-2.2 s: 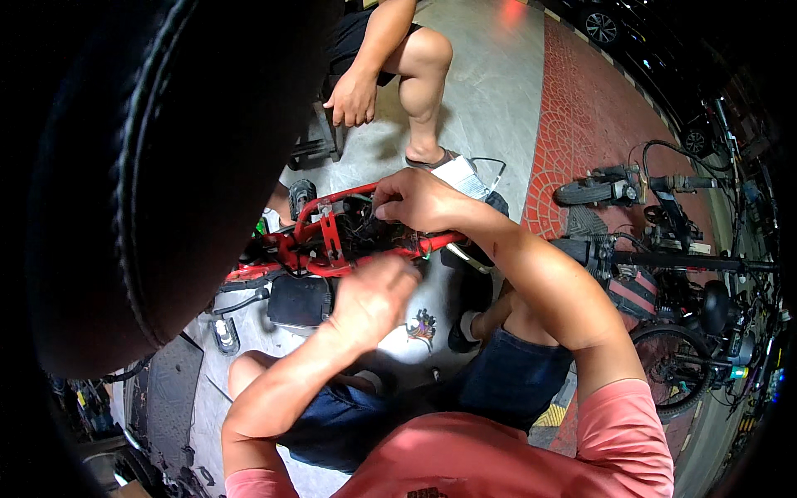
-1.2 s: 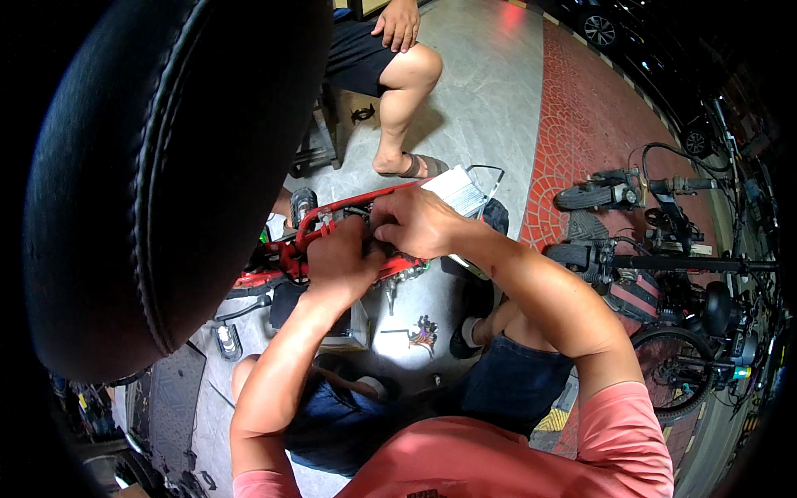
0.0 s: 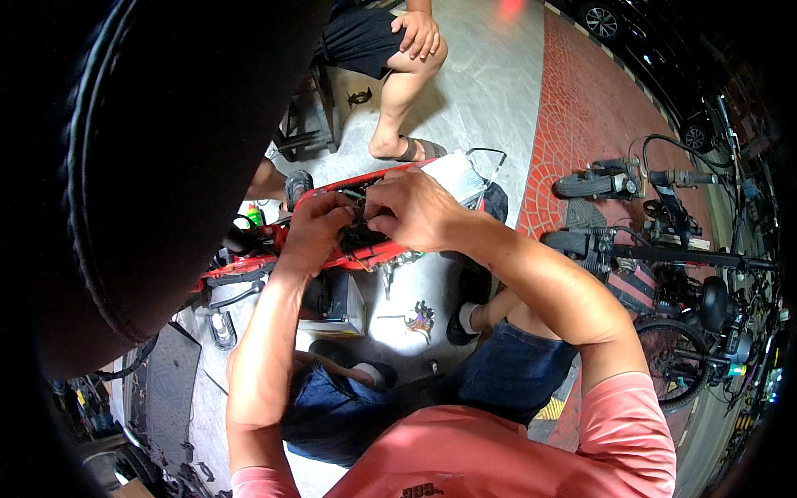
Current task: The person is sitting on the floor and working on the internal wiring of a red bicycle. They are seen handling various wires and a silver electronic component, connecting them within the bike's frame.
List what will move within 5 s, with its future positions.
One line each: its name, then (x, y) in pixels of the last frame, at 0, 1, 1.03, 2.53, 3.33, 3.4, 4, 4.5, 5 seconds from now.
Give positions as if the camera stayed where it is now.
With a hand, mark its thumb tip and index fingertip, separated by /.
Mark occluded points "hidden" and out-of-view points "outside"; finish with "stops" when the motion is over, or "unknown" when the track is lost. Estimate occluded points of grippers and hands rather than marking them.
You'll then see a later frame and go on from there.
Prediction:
left hand: (349, 213)/(353, 212) (421, 313)/(431, 301) (421, 315)/(434, 301) (357, 238)/(360, 227) (365, 239)/(364, 231) (364, 239)/(364, 229) (363, 229)/(358, 226) (364, 230)/(365, 223) (364, 224)/(365, 223)

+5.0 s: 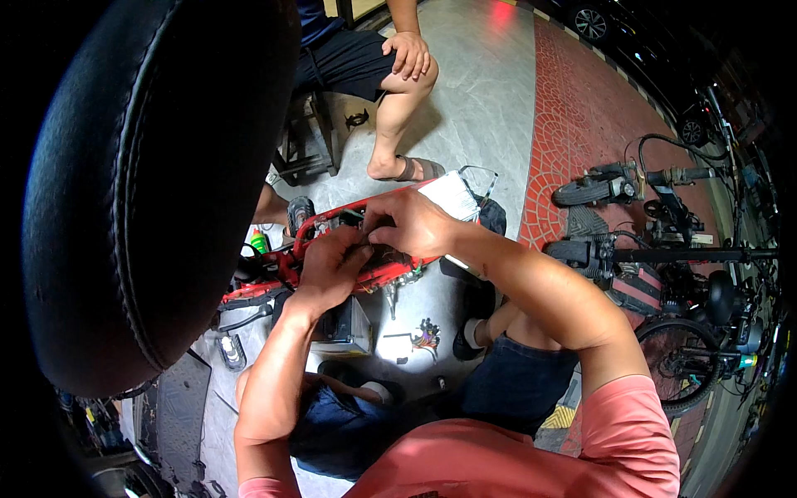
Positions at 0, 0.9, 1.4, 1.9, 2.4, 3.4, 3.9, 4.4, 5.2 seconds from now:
bundle of thin wires with connectors: (366, 239) (355, 227) (359, 227) (347, 231) (352, 232) (355, 231) (355, 227) (365, 227) (365, 235)
left hand: (363, 249)/(364, 247) (349, 228)/(350, 230) (352, 227)/(351, 232) (335, 230)/(343, 228) (345, 230)/(351, 229) (342, 237)/(348, 230) (347, 230)/(352, 232) (361, 244)/(362, 239) (358, 240)/(364, 235)
right hand: (376, 239)/(371, 228) (370, 239)/(369, 228) (367, 239)/(367, 220) (356, 238)/(356, 222) (366, 237)/(359, 220) (368, 233)/(362, 220) (372, 233)/(367, 216) (377, 216)/(374, 204) (376, 242)/(377, 223)

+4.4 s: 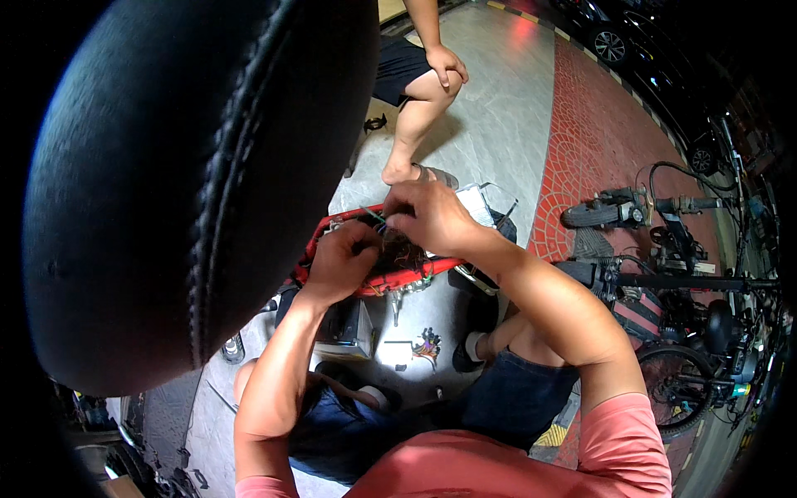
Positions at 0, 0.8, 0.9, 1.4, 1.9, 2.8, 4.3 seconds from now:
left hand: (376, 249)/(377, 243) (375, 244)/(381, 240) (376, 242)/(381, 241) (376, 240)/(377, 238) (365, 241)/(367, 237) (380, 252)/(384, 248) (371, 228)/(370, 231)
right hand: (396, 222)/(393, 210) (394, 247)/(396, 229) (392, 249)/(396, 230) (386, 239)/(388, 228) (383, 247)/(388, 234) (391, 228)/(397, 238) (393, 230)/(387, 221)

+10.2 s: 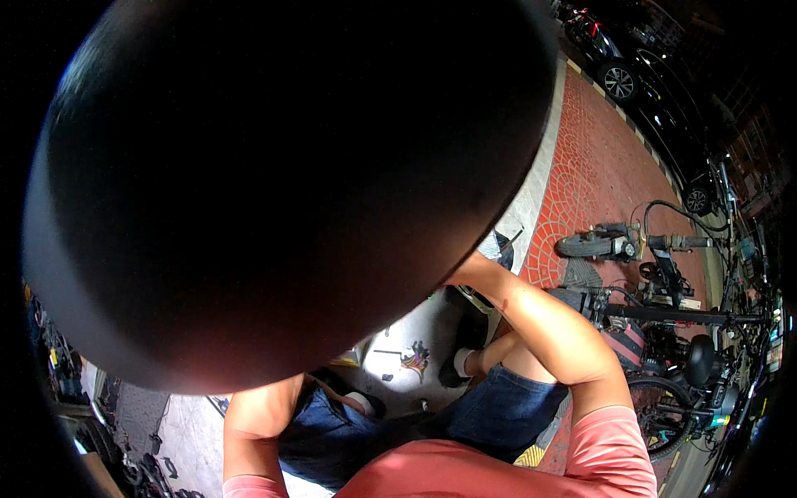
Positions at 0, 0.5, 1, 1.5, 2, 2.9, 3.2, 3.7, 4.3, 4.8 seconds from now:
left hand: (381, 239)/(381, 247) (379, 243)/(379, 245) (388, 249)/(386, 247) (380, 246)/(378, 251) (388, 236)/(385, 239) (385, 247)/(386, 246) (388, 252)/(389, 253) (393, 255)/(388, 255) (384, 247)/(386, 245) (375, 242)/(376, 251)

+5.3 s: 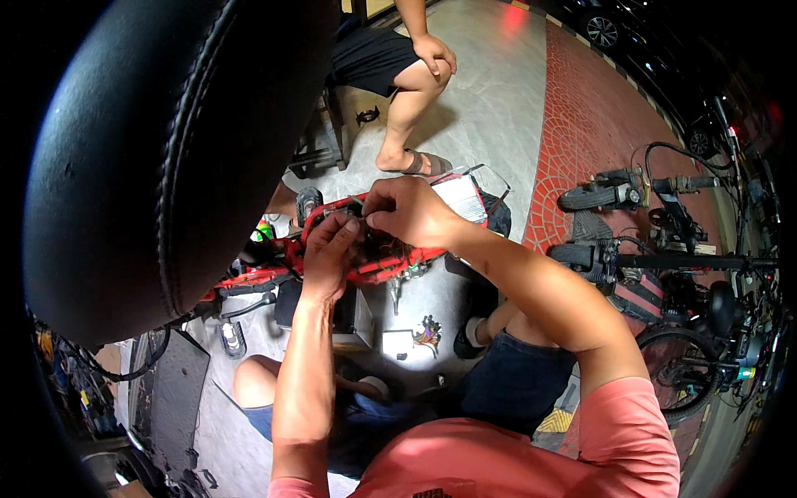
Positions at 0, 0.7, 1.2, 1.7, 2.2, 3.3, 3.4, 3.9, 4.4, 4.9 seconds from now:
bundle of thin wires with connectors: (361, 222) (365, 226) (363, 223) (371, 218) (364, 239) (365, 221) (361, 221) (359, 219) (359, 232) (362, 233)
left hand: (351, 223)/(354, 225) (358, 219)/(362, 225) (351, 216)/(356, 231) (352, 239)/(356, 226) (365, 242)/(364, 233) (332, 221)/(336, 219) (331, 221)/(334, 218) (329, 217)/(337, 212) (340, 226)/(345, 250) (351, 219)/(356, 225)
right hand: (374, 220)/(372, 214) (375, 225)/(373, 217) (379, 203)/(374, 195) (380, 230)/(366, 196) (379, 242)/(369, 225) (395, 223)/(392, 208) (386, 226)/(380, 204) (380, 222)/(355, 200) (384, 250)/(396, 239) (376, 249)/(381, 231)

